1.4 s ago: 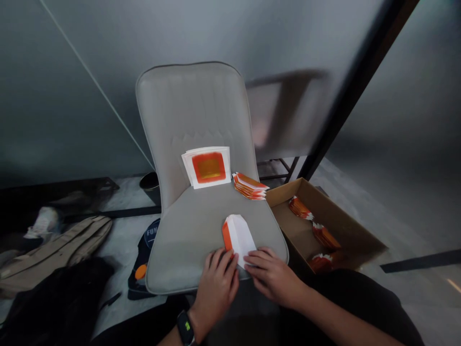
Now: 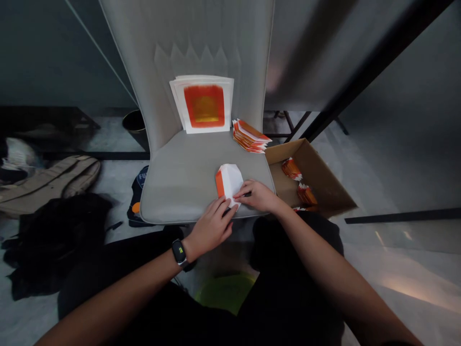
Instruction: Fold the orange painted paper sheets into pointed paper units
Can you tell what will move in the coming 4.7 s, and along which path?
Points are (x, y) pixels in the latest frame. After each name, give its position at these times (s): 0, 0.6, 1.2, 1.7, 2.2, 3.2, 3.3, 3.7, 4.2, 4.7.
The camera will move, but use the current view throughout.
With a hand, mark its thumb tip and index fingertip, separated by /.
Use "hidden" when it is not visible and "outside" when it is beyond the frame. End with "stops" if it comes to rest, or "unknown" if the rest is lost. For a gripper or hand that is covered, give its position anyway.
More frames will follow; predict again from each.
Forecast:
left hand: (231, 223)/(238, 207) (228, 224)/(240, 208) (229, 230)/(236, 208) (230, 220)/(236, 207) (231, 206)/(222, 168) (227, 173)/(231, 169) (229, 172)/(232, 171) (223, 177)/(226, 171) (216, 180)/(226, 178) (210, 195)/(222, 182)
right hand: (235, 200)/(232, 199) (241, 206)/(233, 201) (245, 220)/(233, 208) (243, 217)/(234, 207) (240, 204)/(235, 182) (239, 204)/(230, 178) (241, 201)/(239, 173) (244, 210)/(249, 209) (245, 206)/(241, 202) (245, 213)/(235, 210)

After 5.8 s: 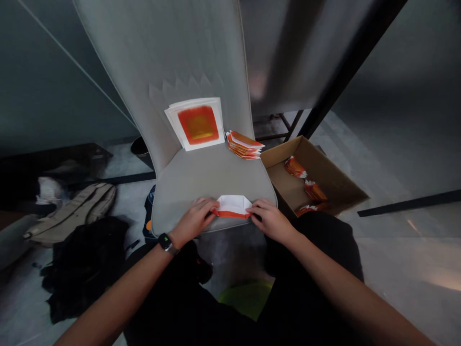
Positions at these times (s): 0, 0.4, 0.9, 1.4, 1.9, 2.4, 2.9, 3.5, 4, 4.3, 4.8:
folded orange and white paper unit: (233, 207) (232, 207) (232, 207) (230, 205) (229, 208) (228, 209) (229, 209) (222, 201) (223, 200) (226, 195) (230, 202)
left hand: (216, 214)/(222, 207) (218, 217)/(220, 209) (217, 217)/(222, 212) (217, 210)/(219, 203) (217, 213)/(215, 207) (217, 221)/(222, 213) (213, 224)/(220, 212) (207, 207)/(209, 200) (204, 204)/(206, 202) (208, 207)/(214, 201) (225, 231)/(222, 205)
right hand: (251, 214)/(244, 213) (249, 210)/(244, 209) (252, 212)/(244, 213) (246, 206)/(241, 202) (245, 205)/(240, 202) (248, 210)/(240, 205) (247, 213)/(238, 212) (242, 199)/(237, 198) (243, 200)/(239, 197) (248, 199)/(240, 199) (216, 235)/(216, 202)

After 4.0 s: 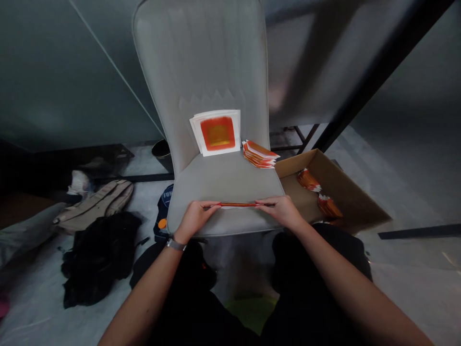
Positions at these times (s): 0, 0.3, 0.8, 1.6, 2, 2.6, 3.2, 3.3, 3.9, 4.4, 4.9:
folded orange and white paper unit: (237, 205) (241, 200) (244, 207) (241, 207) (240, 207) (242, 203) (241, 203) (241, 203) (247, 203) (243, 201) (243, 201)
left hand: (219, 206)/(221, 205) (223, 209)/(229, 204) (237, 236)/(236, 210) (235, 213)/(234, 201) (231, 207)/(233, 202) (244, 220)/(241, 201) (236, 221)/(232, 200) (232, 212)/(231, 201) (248, 213)/(251, 201) (258, 213)/(259, 200) (256, 211)/(261, 203)
right hand: (257, 206)/(253, 203) (262, 206)/(253, 205) (228, 238)/(230, 205) (252, 212)/(251, 201) (253, 206)/(249, 201) (259, 204)/(249, 203) (246, 224)/(251, 198) (252, 215)/(251, 201) (263, 202)/(256, 200) (267, 203)/(262, 195) (264, 205)/(260, 201)

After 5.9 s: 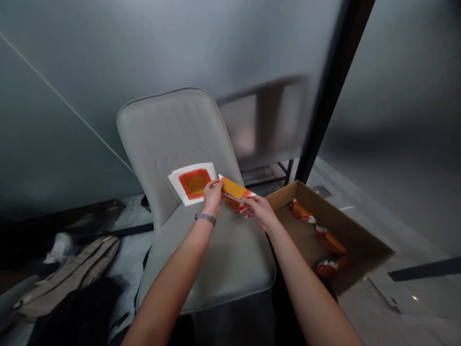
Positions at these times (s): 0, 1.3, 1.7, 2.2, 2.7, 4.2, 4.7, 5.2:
white paper sheet with orange and gold square: (195, 183) (199, 183) (198, 183) (198, 183) (194, 178) (211, 227) stops
left hand: (224, 181)/(220, 181) (192, 175)/(190, 169) (190, 171)/(189, 172) (191, 177)/(188, 174) (189, 171)/(186, 170) unknown
right hand: (240, 198)/(241, 200) (270, 189)/(271, 194) (273, 189)/(275, 193) (223, 226)/(242, 226) (217, 256)/(230, 244) (208, 234)/(227, 242) (215, 244)/(231, 243) (222, 254)/(236, 249)

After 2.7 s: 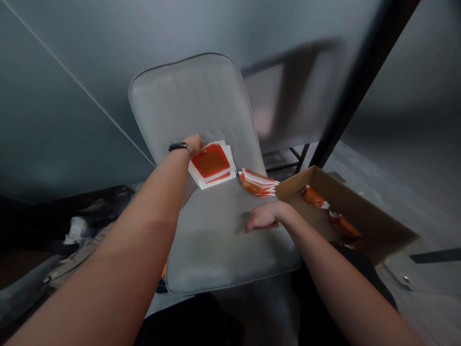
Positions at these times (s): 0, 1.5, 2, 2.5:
white paper sheet with orange and gold square: (210, 161) (232, 210) stops
right hand: (245, 236)/(258, 225) (231, 216)/(251, 223) (237, 226)/(252, 225) (245, 235)/(259, 231)

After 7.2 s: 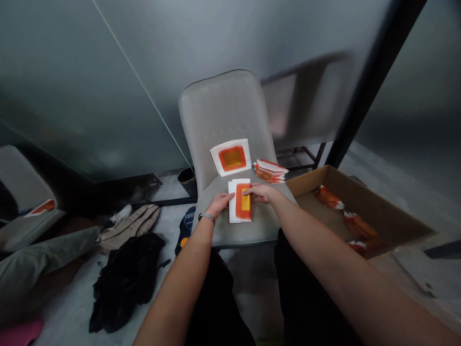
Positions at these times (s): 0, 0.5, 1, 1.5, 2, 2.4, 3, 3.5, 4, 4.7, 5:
white paper sheet with orange and gold square: (241, 201) (242, 203) (243, 206) (243, 207) (242, 206) (241, 207) (240, 205) (239, 205) (240, 204) (250, 214) (252, 216)

